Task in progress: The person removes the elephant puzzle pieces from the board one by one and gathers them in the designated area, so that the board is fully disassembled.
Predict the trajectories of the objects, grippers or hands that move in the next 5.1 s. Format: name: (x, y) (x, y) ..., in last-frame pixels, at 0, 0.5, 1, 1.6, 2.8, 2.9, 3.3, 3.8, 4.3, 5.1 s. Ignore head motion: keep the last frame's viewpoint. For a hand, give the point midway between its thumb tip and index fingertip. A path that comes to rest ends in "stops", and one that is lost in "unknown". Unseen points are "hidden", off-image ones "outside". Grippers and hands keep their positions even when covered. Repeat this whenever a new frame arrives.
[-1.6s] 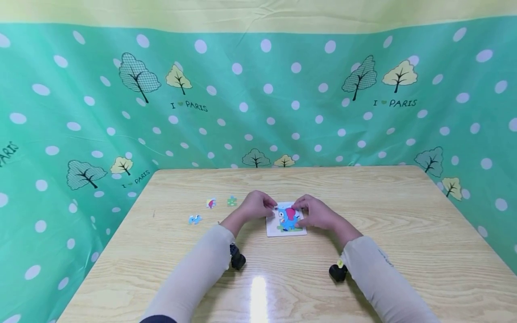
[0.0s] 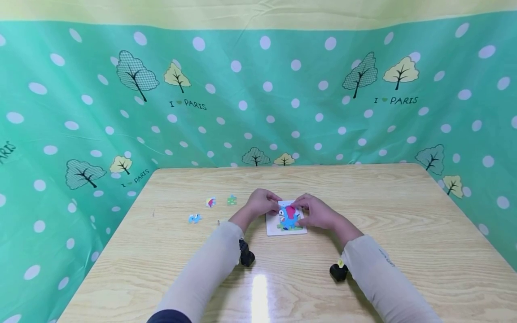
right hand: (290, 216) (289, 220) (289, 220) (289, 220) (289, 221) (289, 221) (288, 220) (287, 222) stops

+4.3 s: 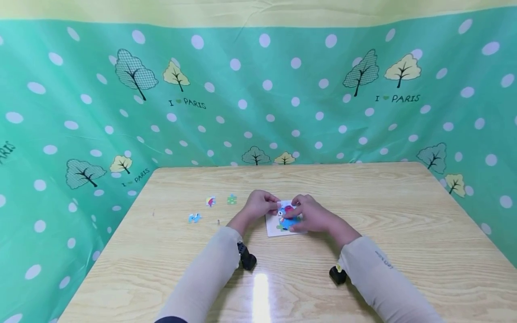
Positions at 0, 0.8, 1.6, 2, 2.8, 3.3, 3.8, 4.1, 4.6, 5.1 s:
white, blue and pink puzzle piece: (284, 205) (285, 206) (284, 206) (284, 205) (284, 205) (282, 198) (275, 200) (267, 202) (249, 208) (226, 209)
left hand: (277, 206) (277, 204) (276, 205) (275, 204) (274, 206) (275, 199) (269, 198) (261, 202) (241, 209) (218, 211)

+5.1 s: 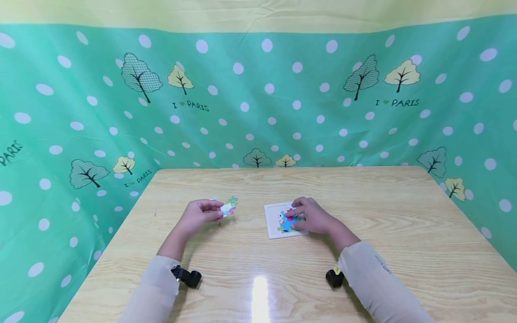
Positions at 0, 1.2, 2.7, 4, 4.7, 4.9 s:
white, blue and pink puzzle piece: (228, 210) (215, 219) stops
left hand: (219, 212) (209, 213) (274, 216) (281, 219) (279, 215) (279, 215)

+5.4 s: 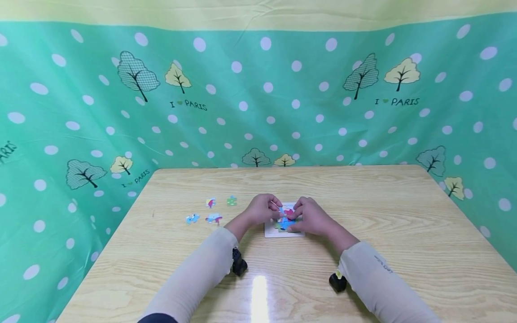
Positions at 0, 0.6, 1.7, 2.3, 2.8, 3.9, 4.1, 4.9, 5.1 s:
blue elephant eye puzzle piece: (282, 214) (280, 215) (279, 214) (275, 213) (267, 220) (229, 219) (221, 220) (191, 230) (189, 232)
left hand: (279, 213) (276, 214) (274, 214) (270, 207) (263, 213) (224, 215) (215, 217) (185, 225) (183, 229)

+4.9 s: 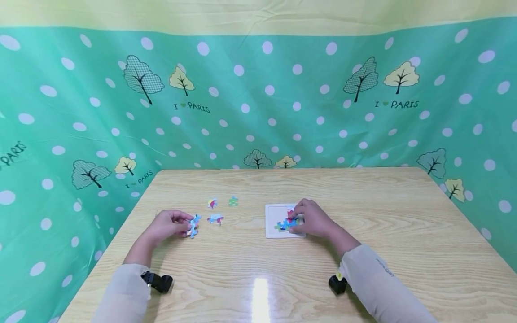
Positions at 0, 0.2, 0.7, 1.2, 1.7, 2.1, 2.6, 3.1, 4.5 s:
blue and green elephant leg puzzle piece: (282, 226) (282, 226) (282, 226) (282, 226) (282, 226) (282, 226) (282, 226) (280, 227) (239, 218)
left hand: (187, 225) (185, 229) (189, 225) (215, 218) (254, 224) (274, 231) (279, 229) (278, 229) (236, 222)

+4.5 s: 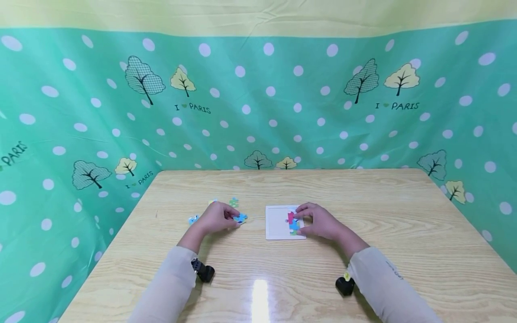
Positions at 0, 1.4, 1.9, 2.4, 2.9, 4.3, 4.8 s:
left hand: (236, 223) (271, 222) (282, 227) (281, 223) (277, 222) (285, 215) (284, 215)

